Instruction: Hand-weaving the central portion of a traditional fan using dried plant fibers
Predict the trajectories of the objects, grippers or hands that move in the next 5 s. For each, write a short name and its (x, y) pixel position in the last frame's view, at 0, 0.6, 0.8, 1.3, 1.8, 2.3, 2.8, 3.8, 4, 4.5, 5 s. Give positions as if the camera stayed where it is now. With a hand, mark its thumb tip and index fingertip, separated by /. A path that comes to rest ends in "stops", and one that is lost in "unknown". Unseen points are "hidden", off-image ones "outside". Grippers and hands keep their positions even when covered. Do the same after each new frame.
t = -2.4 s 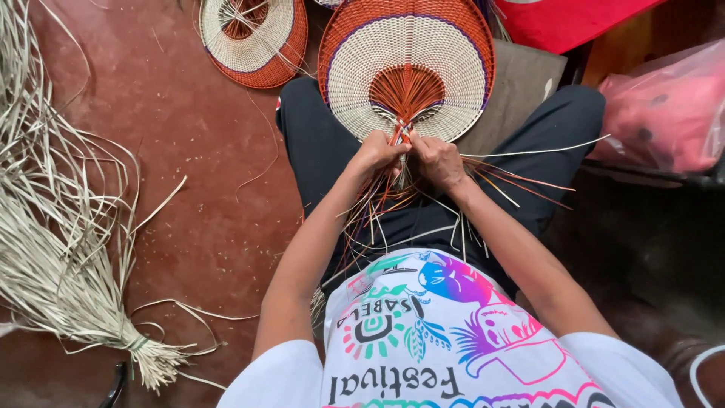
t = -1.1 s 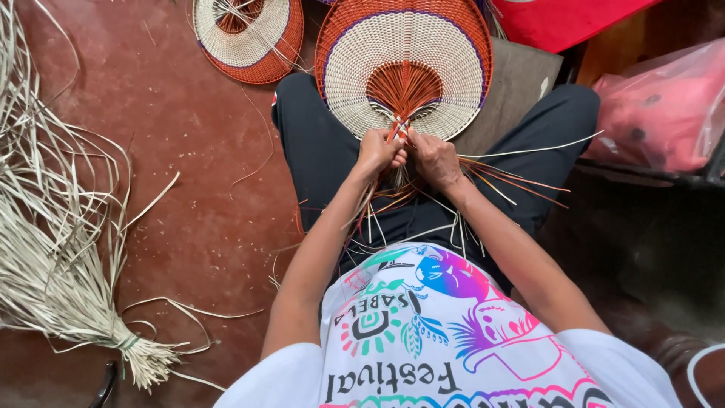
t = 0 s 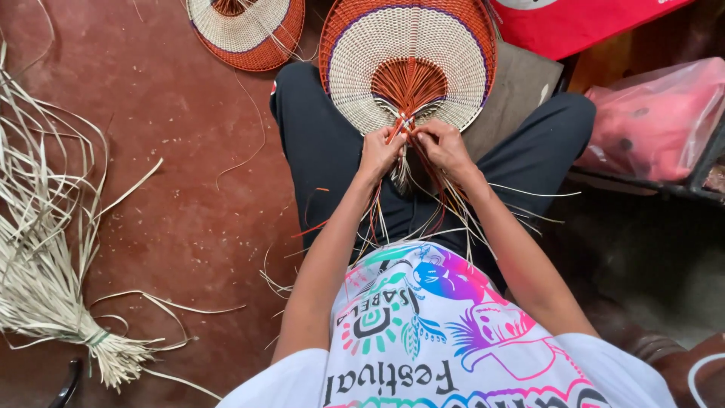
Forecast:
right hand: (419, 136)/(414, 133) (410, 143)/(410, 138) (410, 143)/(412, 140) (411, 141)/(408, 136) (414, 94)/(405, 104) (413, 136)/(415, 128) (413, 153)/(420, 155) (410, 146)/(418, 144) (414, 143)/(422, 144) stops

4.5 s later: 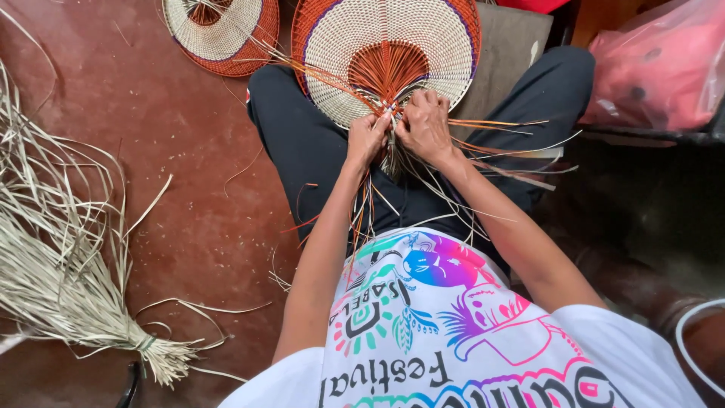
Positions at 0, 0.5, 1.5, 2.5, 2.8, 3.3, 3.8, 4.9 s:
large orange and cream woven fan: (386, 43) (388, 42) (389, 48) stops
left hand: (386, 116)/(388, 129) (390, 115)/(386, 129) (392, 117)/(388, 135) (394, 121)/(390, 138) (397, 122)/(394, 139) (392, 135)/(391, 135) stops
right hand: (399, 122)/(409, 123) (401, 126)/(408, 128) (406, 122)/(401, 106) (410, 145)/(407, 150) (396, 160)/(391, 167) (386, 157)/(388, 162) (396, 120)/(406, 128) (400, 128)/(400, 132)

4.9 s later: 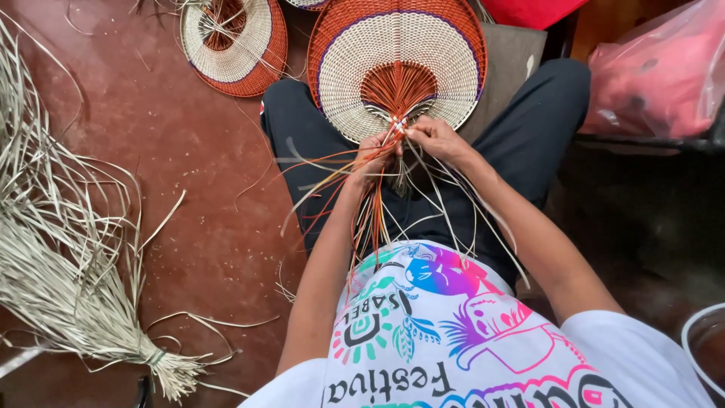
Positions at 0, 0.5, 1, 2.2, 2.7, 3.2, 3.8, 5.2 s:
right hand: (407, 136)/(407, 140) (410, 122)/(413, 146) (439, 195)/(447, 189) (415, 148)/(415, 143) (406, 148)/(414, 143) (408, 145)/(414, 144) (410, 143)/(419, 146) (400, 141)/(414, 136)

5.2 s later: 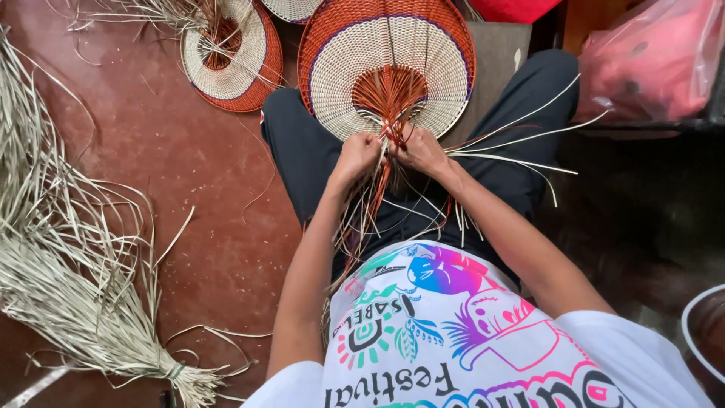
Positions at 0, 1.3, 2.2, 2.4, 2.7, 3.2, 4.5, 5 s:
left hand: (382, 142)/(382, 150) (406, 174)/(405, 174) (385, 130)/(384, 135) (393, 135)/(379, 144) (379, 153)/(376, 156) (387, 141)/(380, 142) (394, 155)/(390, 162) (388, 144)/(391, 155)
right hand: (389, 147)/(403, 140) (386, 150)/(398, 151) (389, 148)/(390, 141) (390, 151)/(392, 142) (388, 150)/(389, 142) (388, 151)/(391, 142) (397, 148)/(400, 124) (405, 157)/(392, 136)

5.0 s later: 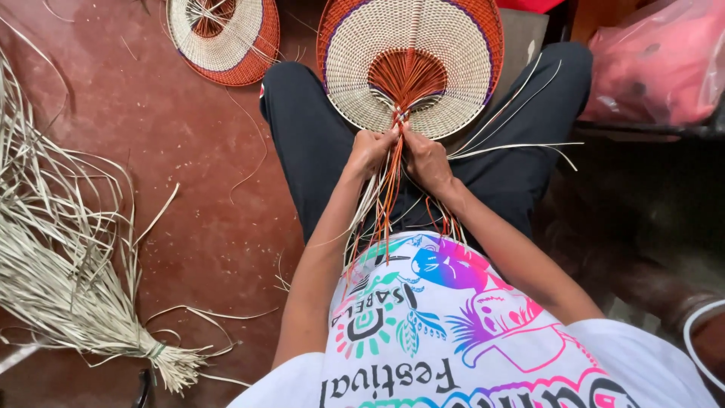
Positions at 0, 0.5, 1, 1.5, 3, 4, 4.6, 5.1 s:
left hand: (394, 132)/(395, 143) (389, 135)/(394, 144) (399, 141)/(399, 145) (392, 138)/(386, 123) (403, 139)/(405, 141) (403, 131)/(406, 139) (407, 125)/(408, 137) (400, 117)/(406, 131)
right hand: (411, 147)/(400, 124) (400, 148)/(400, 127) (410, 147)/(403, 125) (410, 153)/(402, 124) (407, 147)/(405, 142) (389, 101)/(389, 116) (414, 127)/(409, 122) (418, 125)/(414, 123)

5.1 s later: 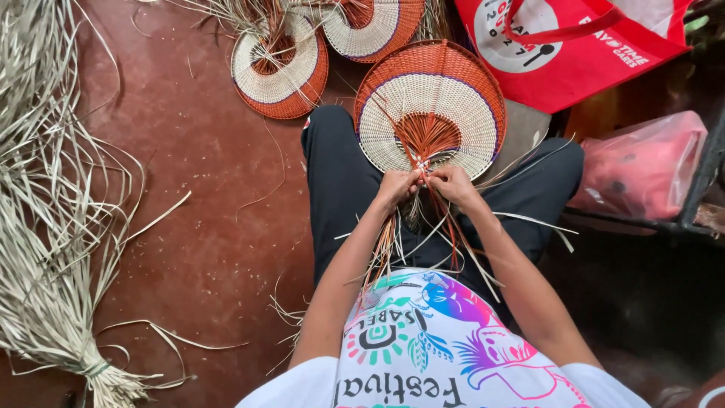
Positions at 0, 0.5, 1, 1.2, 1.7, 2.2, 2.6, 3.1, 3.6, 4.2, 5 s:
large orange and cream woven fan: (429, 114) (434, 117) (433, 118) (432, 120) (441, 123) (440, 125) (443, 126) (440, 125) stops
left hand: (417, 172)/(419, 184) (422, 181)/(419, 192) (426, 182)/(421, 191) (426, 183)/(421, 192) (432, 186)/(425, 193) (431, 187)/(426, 197) (429, 186)/(424, 197) (430, 187)/(423, 198) (427, 187)/(422, 198) (425, 190)/(422, 194) (420, 198)/(421, 196)
right hand: (431, 182)/(426, 180) (424, 175)/(429, 176) (458, 135)/(425, 147) (434, 129)/(423, 130) (408, 109)/(395, 81) (444, 142)/(444, 136) (437, 186)/(435, 179) (457, 188)/(464, 188) (444, 190)/(440, 186) (413, 218)/(410, 221) (425, 184)/(430, 193)

